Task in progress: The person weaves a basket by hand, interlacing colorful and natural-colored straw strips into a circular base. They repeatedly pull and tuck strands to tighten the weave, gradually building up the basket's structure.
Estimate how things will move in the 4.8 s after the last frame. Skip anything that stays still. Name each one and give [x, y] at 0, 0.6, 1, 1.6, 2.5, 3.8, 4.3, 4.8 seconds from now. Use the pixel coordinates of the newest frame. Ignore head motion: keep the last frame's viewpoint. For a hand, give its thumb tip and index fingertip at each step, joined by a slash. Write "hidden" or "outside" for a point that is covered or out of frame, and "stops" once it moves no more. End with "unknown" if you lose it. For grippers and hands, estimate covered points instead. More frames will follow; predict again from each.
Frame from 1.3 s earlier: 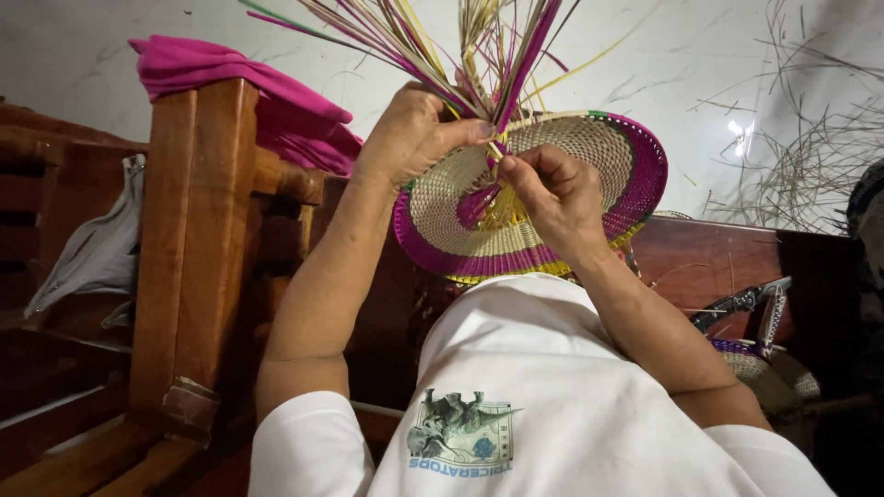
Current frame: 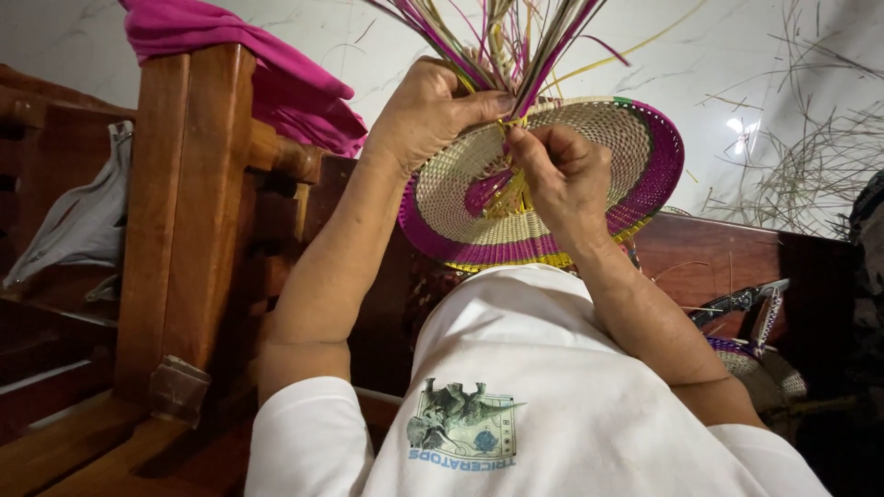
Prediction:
left hand: [510, 107]/[446, 115] [514, 91]/[452, 115] [512, 94]/[489, 113] [510, 95]/[516, 82] [510, 95]/[451, 114] [504, 87]/[452, 113] [505, 102]/[475, 139] [508, 106]/[459, 138]
right hand: [512, 133]/[510, 158] [514, 130]/[514, 135] [513, 126]/[512, 140] [516, 127]/[515, 145] [515, 125]/[516, 146] [504, 116]/[512, 89] [573, 69]/[574, 70] [522, 129]/[541, 107]

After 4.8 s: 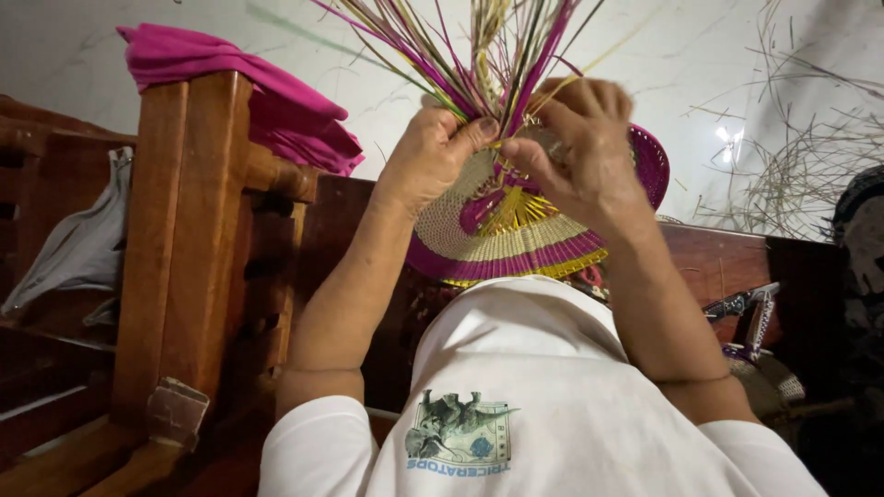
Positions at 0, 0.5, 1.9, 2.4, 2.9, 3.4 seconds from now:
left hand: [498, 123]/[451, 154] [499, 134]/[449, 168] [500, 160]/[435, 187] [492, 168]/[446, 187] [486, 175]/[452, 180] [501, 162]/[471, 183]
right hand: [511, 145]/[529, 123] [539, 111]/[541, 119] [519, 98]/[521, 106] [507, 97]/[506, 95] [524, 93]/[530, 93] [529, 70]/[535, 78]

